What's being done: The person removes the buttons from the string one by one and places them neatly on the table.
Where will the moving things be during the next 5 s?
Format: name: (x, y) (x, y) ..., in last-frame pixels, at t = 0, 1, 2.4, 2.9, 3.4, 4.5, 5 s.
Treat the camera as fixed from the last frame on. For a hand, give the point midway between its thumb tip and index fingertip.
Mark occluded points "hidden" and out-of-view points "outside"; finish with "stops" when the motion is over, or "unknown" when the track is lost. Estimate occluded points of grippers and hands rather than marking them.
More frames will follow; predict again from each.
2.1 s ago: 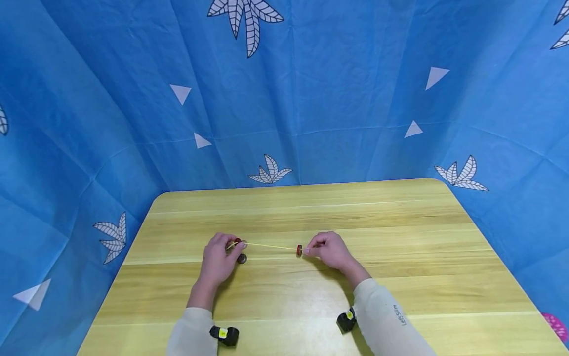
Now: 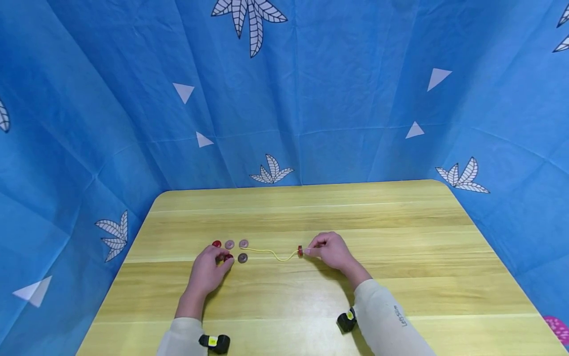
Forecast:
red button: (300, 252) (300, 251) (300, 252) (298, 249) (297, 248) (293, 249) (286, 247)
yellow string: (275, 255) (277, 257) (254, 249) (255, 251) (255, 251) (289, 249) (292, 249)
left hand: (234, 256) (267, 235) (299, 254) (297, 247) (296, 245) (298, 249) (291, 247)

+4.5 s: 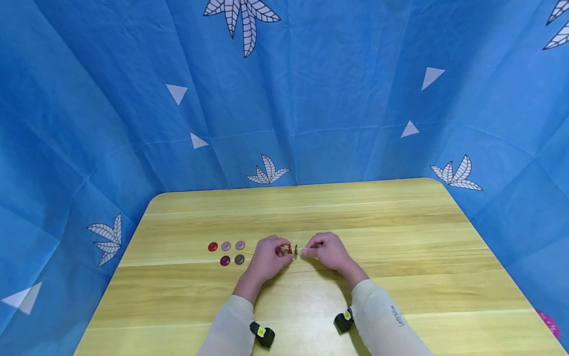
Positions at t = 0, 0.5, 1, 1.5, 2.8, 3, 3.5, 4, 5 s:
red button: (290, 249) (283, 247) (274, 246) (262, 242) (236, 241) (233, 241) (222, 244) (207, 253) (209, 258)
yellow string: (285, 249) (289, 249) (284, 248) (278, 245) (269, 246) (269, 247) stops
left hand: (294, 249) (287, 248) (278, 247) (267, 244) (243, 242) (241, 242) (230, 244) (215, 249) (215, 258)

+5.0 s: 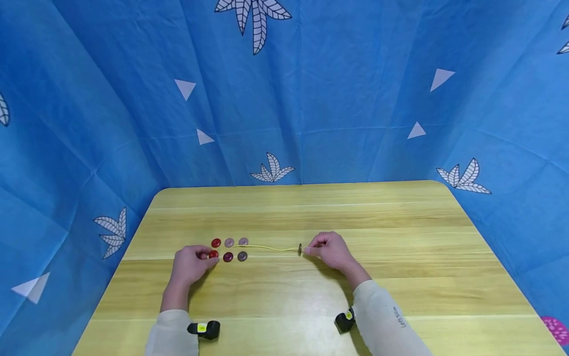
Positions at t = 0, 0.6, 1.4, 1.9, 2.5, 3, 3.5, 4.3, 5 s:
yellow string: (270, 248) (271, 249) (272, 249) (274, 249) (275, 250) (284, 250) (293, 250) (254, 247) (295, 247)
left hand: (218, 254) (218, 255) (229, 237) (248, 233) (266, 231) (281, 232) (292, 243) (299, 249) (299, 246)

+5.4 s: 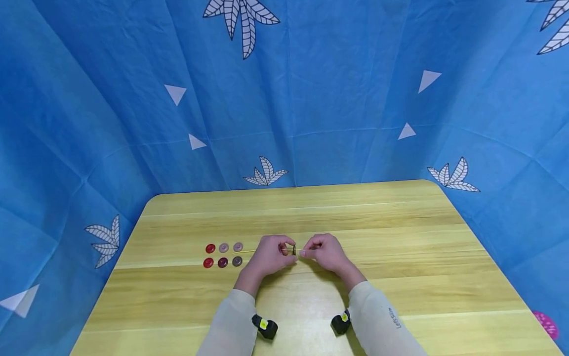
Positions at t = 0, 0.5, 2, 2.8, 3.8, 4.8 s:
dark gray button: (294, 250) (288, 248) (266, 244) (250, 244) (237, 246) (222, 248)
yellow string: (298, 250) (295, 250) (283, 247) (276, 247) (270, 248) (266, 249)
left hand: (299, 251) (292, 249) (271, 245) (256, 246) (244, 246) (229, 248)

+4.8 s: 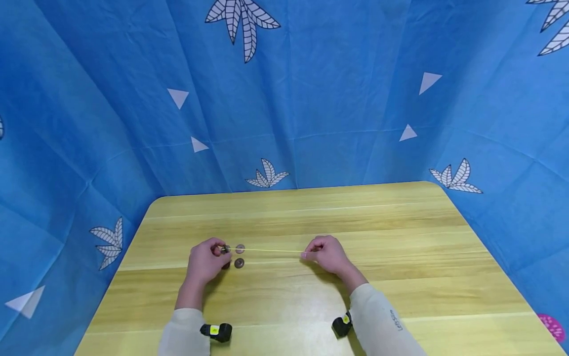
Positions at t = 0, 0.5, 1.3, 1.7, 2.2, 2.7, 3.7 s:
dark gray button: (224, 249) (221, 250) (229, 272) (232, 277) (238, 278) stops
left hand: (231, 249) (227, 252) (234, 273) (237, 279) (244, 279) stops

